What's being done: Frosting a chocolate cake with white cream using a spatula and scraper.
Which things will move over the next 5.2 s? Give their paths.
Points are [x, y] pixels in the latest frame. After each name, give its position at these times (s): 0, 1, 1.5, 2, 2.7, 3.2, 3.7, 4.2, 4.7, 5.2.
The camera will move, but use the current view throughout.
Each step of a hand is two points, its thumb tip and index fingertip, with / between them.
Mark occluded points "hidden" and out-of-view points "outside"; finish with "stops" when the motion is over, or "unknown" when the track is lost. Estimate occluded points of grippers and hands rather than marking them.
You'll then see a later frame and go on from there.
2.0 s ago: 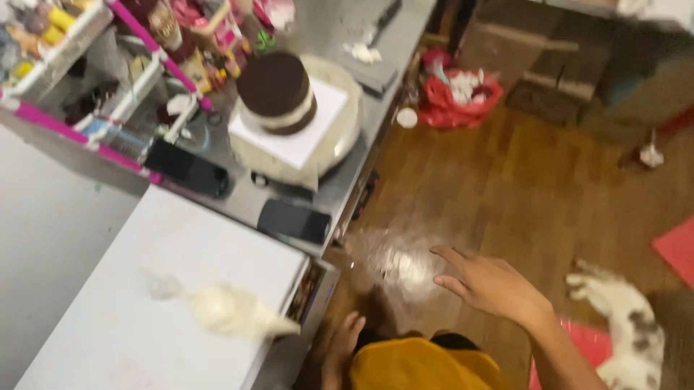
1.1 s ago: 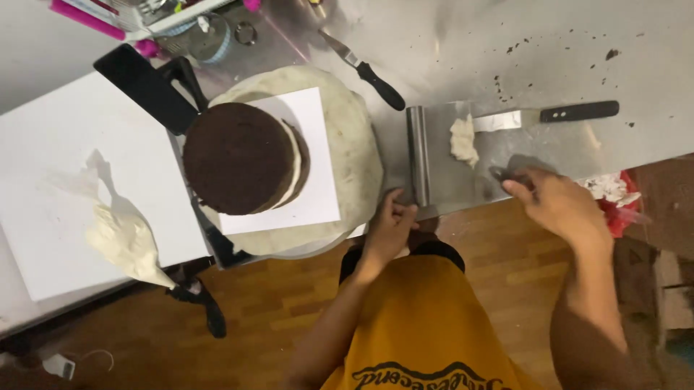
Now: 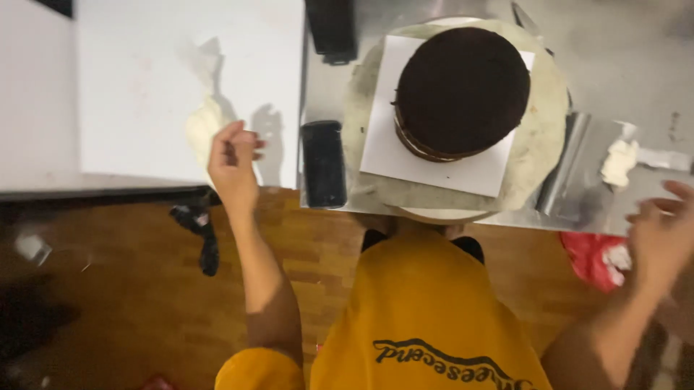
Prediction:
metal bench scraper: [586, 168] [638, 189] [529, 207] [338, 218] [385, 259] [348, 209] [362, 224] [353, 194] [358, 199] [382, 221]
large offset spatula with black handle: [667, 160] [667, 160] [667, 160] outside [510, 229] [497, 203] [537, 185] [528, 168] [562, 189] [517, 191]
left hand: [242, 135]/[236, 126] [548, 279]/[531, 221] [492, 213]/[494, 198] [330, 225]/[326, 207] [375, 238]/[367, 226] [332, 193]/[346, 168] [348, 204]/[359, 185] [337, 181]/[342, 167] [344, 185]/[344, 172] [374, 208]/[365, 190]
right hand: [644, 210]/[659, 193] [614, 218]/[626, 210] [689, 185]/outside [680, 178]/[690, 168] [529, 227]/[529, 206] [532, 211]/[537, 193] [584, 208]/[577, 191] [570, 181]/[569, 168] [605, 185]/[598, 159] [543, 196]/[548, 170]

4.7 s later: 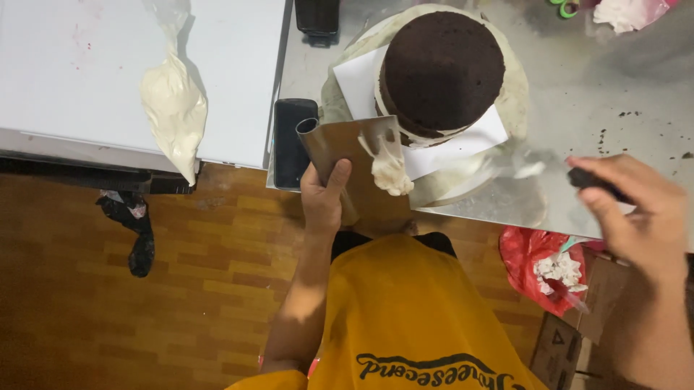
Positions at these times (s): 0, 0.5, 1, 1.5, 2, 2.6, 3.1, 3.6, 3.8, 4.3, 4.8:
metal bench scraper: [358, 171] [378, 190] [346, 183] [360, 198] [357, 190] [369, 186] [398, 208] [353, 191] [351, 193] [359, 198] [357, 199]
large offset spatula with black handle: [548, 169] [509, 170] [490, 164] [521, 145] [485, 161] [513, 200] [499, 177] [506, 173] [499, 157] [523, 149] [505, 161]
left hand: [343, 163]/[343, 153] [369, 186]/[362, 171] [328, 176]/[333, 163] [344, 192]/[349, 181] [341, 184]/[341, 171] [354, 184]/[360, 180] [386, 205]/[383, 196] [338, 189]/[342, 174] [336, 189]/[341, 175] [343, 194]/[348, 181] [344, 193]/[347, 180]
right hand: [579, 184]/[574, 161] [524, 192]/[532, 167] [513, 189]/[516, 166] [560, 185]/[550, 171] [521, 183]/[519, 173] [557, 210]/[551, 186] [527, 193]/[538, 172] [534, 192]/[538, 171] [526, 182]/[527, 159] [561, 176]/[553, 157] [542, 181]/[533, 171]

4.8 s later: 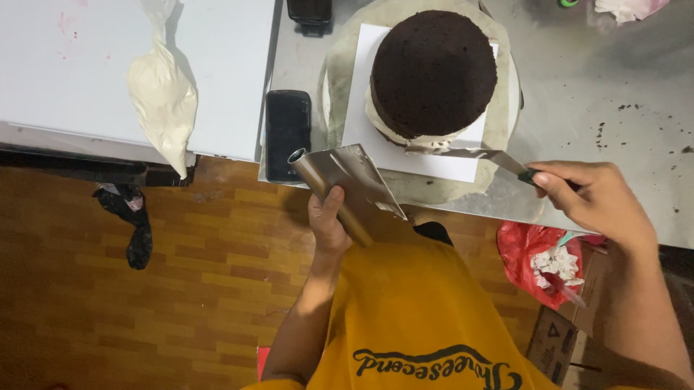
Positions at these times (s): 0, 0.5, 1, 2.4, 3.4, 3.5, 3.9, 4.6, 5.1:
metal bench scraper: [350, 195] [350, 194] [356, 193] [371, 216] [375, 208] [374, 208] [364, 204] [373, 208] [383, 212]
large offset spatula with black handle: [501, 159] [532, 158] [500, 146] [538, 152] [533, 135] [541, 129] [511, 170] [513, 153] [535, 156]
left hand: [336, 189]/[341, 175] [336, 190]/[341, 175] [341, 189]/[345, 173] [355, 209]/[359, 188] [357, 200]/[362, 184] [357, 199]/[363, 184] [348, 199]/[358, 176] [354, 201]/[360, 184] [361, 204]/[369, 185]
right hand: [538, 179]/[529, 169] [569, 178]/[561, 166] [535, 167]/[534, 156] [582, 178]/[574, 162] [572, 154]/[564, 135] [581, 149]/[570, 134] [552, 191]/[544, 176] [543, 174]/[542, 157] [580, 177]/[570, 162]

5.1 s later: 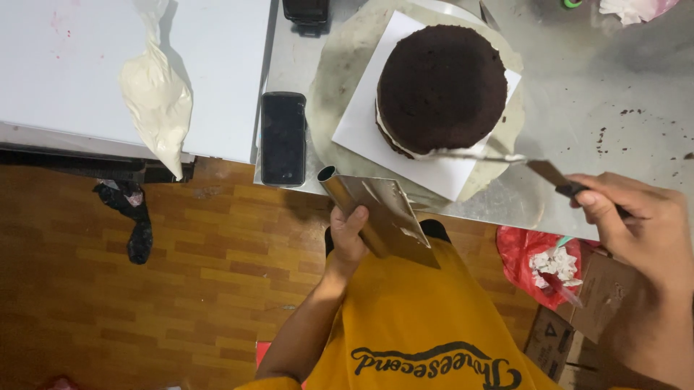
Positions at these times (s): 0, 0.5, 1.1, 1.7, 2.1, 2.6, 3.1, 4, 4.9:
metal bench scraper: [381, 219] [375, 213] [363, 210] [364, 218] [372, 211] [377, 209] [369, 194] [420, 233] [505, 181]
large offset spatula with black handle: [537, 166] [526, 162] [527, 167] [533, 166] [566, 150] [544, 151] [526, 163] [646, 199] [592, 178]
left hand: [359, 210]/[368, 190] [356, 207]/[362, 192] [346, 205]/[348, 185] [346, 211]/[356, 190] [352, 205]/[357, 189] [360, 204]/[367, 185] [356, 193]/[360, 182] [418, 227]/[427, 216] [517, 170]/[489, 149]
right hand: [582, 189]/[573, 173] [556, 185]/[555, 164] [570, 184]/[564, 176] [569, 185]/[572, 172] [595, 174]/[591, 163] [581, 175]/[578, 163] [566, 187]/[562, 173] [637, 226]/[641, 212] [614, 196]/[625, 179]

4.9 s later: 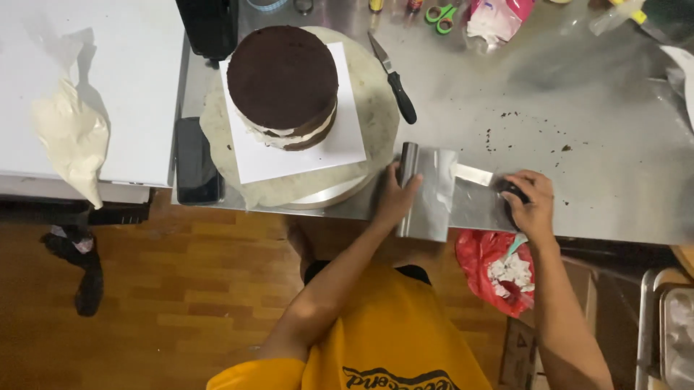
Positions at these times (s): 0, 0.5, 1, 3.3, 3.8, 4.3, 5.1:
piping bag of white cream: [72, 136] [72, 136] [72, 136] hidden hidden [529, 166] [494, 191]
metal bench scraper: [427, 192] [435, 180] stops
large offset spatula with black handle: [486, 179] [482, 171] [517, 174] stops
chocolate layer cake with white board on turntable: [288, 100] [288, 100] [288, 100] [288, 100] [326, 87] [335, 90] [328, 88]
left hand: [421, 177]/[400, 162] [423, 163]/[406, 146] [138, 108]/[93, 103] [277, 166]/[216, 123] [213, 149]/[179, 133] [238, 138]/[255, 131] [242, 137]/[253, 135]
right hand: [506, 193]/[509, 176] [491, 188]/[503, 165] [545, 196]/[521, 209] unknown

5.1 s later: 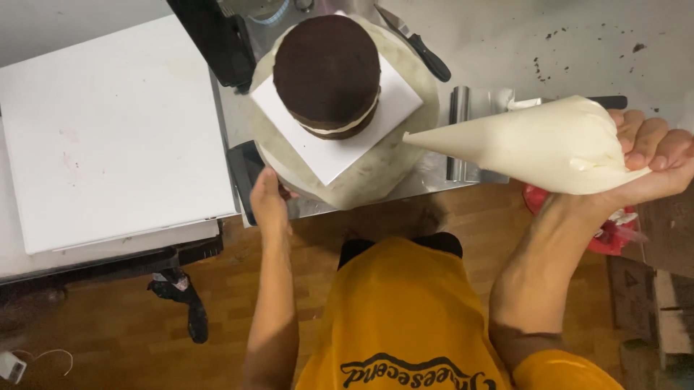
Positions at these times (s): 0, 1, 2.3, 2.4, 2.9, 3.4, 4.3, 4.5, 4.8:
piping bag of white cream: [537, 144] [509, 114] [497, 133] [498, 134] [492, 139] [481, 165] [378, 232] [293, 242] [146, 232]
left hand: [267, 166]/[276, 160] [465, 87]/[484, 77] [447, 102]/[450, 102] [447, 103]/[451, 101] [439, 109]/[442, 111] [425, 132]/[429, 132] [336, 185]/[352, 181] [259, 225]/[282, 208] [131, 209]/[111, 198]
right hand: outside/[649, 169] [646, 127]/[608, 148] [623, 121]/[590, 148] [625, 122]/[590, 149] [619, 125]/[582, 153] [617, 153]/[574, 185] [494, 259]/[443, 275] [346, 280]/[348, 268] [285, 290]/[278, 275]

